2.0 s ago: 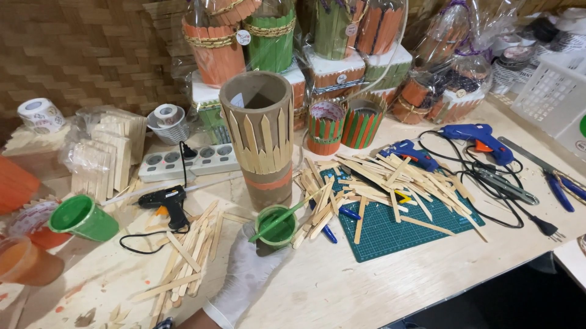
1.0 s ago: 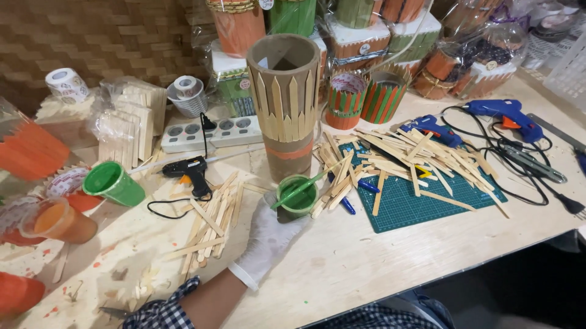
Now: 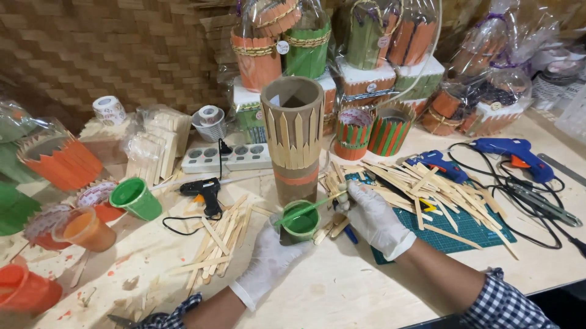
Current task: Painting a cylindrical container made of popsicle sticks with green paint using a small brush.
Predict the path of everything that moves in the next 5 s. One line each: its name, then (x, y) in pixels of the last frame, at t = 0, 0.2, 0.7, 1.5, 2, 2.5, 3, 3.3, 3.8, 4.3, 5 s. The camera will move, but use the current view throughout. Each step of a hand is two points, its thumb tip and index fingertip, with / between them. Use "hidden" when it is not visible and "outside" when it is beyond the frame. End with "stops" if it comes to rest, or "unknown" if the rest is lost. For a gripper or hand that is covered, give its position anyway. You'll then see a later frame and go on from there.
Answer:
small paintbrush with green-stained handle: (313, 207) (329, 198) (395, 173) (364, 167) (357, 167) (355, 166) (355, 166) (372, 161) (363, 163) stops
left hand: (288, 213)/(295, 205) (287, 212)/(295, 204) (295, 213)/(299, 204) (315, 244)/(300, 217) (313, 244)/(300, 218) (315, 243)/(303, 218) (317, 242)/(308, 218) (313, 245)/(303, 215) (315, 245)/(299, 218) (307, 240)/(296, 216) (309, 238)/(299, 217)
right hand: (351, 182)/(347, 190) (378, 175)/(365, 179) (447, 192)/(448, 181) (398, 176)/(391, 173) (388, 172)/(384, 172) (386, 172)/(382, 171) (386, 170)/(381, 168) (413, 166)/(408, 165) (395, 164)/(388, 163) stops

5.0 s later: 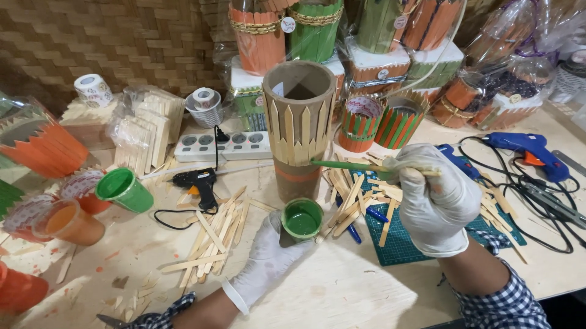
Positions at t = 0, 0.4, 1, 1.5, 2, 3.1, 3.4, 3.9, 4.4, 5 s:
small paintbrush with green-stained handle: (375, 168) (382, 168) (372, 170) (372, 171) (376, 171) (380, 165) (386, 169) (387, 164) (379, 167) (385, 168)
left hand: (308, 237)/(298, 213) (295, 221)/(296, 206) (300, 229)/(295, 210) (298, 224)/(300, 206) (309, 242)/(296, 215) (299, 229)/(295, 209) (292, 218)/(298, 203) (292, 217)/(300, 203) (310, 244)/(296, 216) (312, 243)/(298, 215)
right hand: (409, 170)/(398, 168) (423, 177)/(411, 171) (402, 171)/(393, 172) (405, 170)/(393, 170) (414, 171)/(403, 172) (420, 172)/(407, 168) (433, 177)/(421, 175) (435, 177)/(421, 172) (421, 170)/(412, 171) (434, 164)/(417, 179)

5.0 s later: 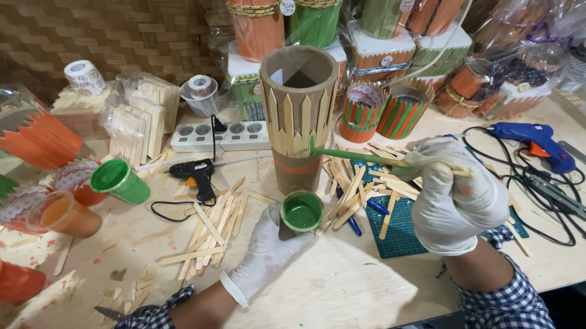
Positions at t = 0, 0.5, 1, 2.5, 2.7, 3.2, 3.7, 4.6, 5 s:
left hand: (313, 235)/(299, 208) (313, 235)/(297, 209) (313, 236)/(299, 208) (312, 235)/(298, 209) (306, 227)/(299, 203) (296, 218)/(293, 202) (296, 217)/(295, 201) (309, 236)/(297, 208) (305, 229)/(297, 206)
right hand: (446, 158)/(426, 174) (435, 148)/(409, 161) (434, 161)/(418, 161) (455, 169)/(432, 160) (458, 168)/(434, 163) (458, 169)/(435, 172) (447, 164)/(424, 163) (452, 171)/(426, 166) (446, 169)/(425, 165)

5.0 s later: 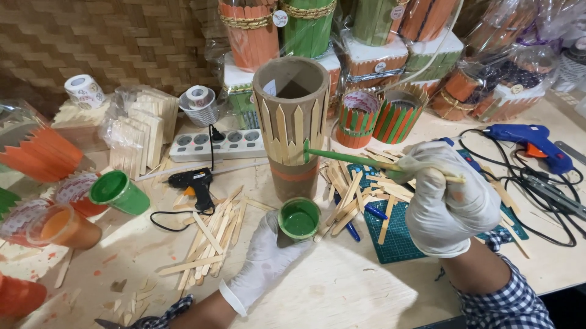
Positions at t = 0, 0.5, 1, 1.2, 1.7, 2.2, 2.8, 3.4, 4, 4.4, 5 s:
small paintbrush with green-stained handle: (385, 165) (393, 168) (390, 165) (388, 166) (441, 183) (470, 145) (469, 171) (363, 193) (346, 199) (343, 195) (342, 191)
left hand: (303, 234)/(294, 211) (311, 242)/(297, 216) (297, 227)/(292, 211) (292, 219)/(293, 207) (290, 214)/(300, 202) (286, 215)/(294, 204) (290, 215)/(291, 206) stops
right hand: (432, 171)/(413, 167) (447, 177)/(433, 175) (445, 177)/(433, 170) (445, 177)/(443, 173) (517, 206)/(513, 193) outside (579, 196)/(558, 174) (415, 233)/(401, 218) (379, 243)/(373, 235) (384, 249)/(373, 237) (385, 246)/(371, 234)

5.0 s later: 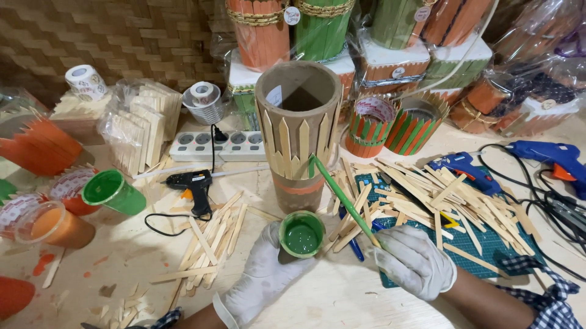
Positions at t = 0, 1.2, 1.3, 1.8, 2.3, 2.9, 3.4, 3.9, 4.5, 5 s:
small paintbrush with green-stained handle: (348, 204) (346, 207) (348, 206) (345, 207) (345, 208) (347, 210) (346, 215) (357, 217) (350, 209) (348, 203)
right hand: (391, 268)/(377, 254) (389, 273)/(378, 257) (391, 272)/(380, 258) (385, 270)/(378, 255) (384, 267)/(378, 255) (387, 271)/(381, 260) (385, 273)/(380, 262) (391, 257)/(394, 261) (387, 265)/(382, 258) (385, 260)/(380, 254)

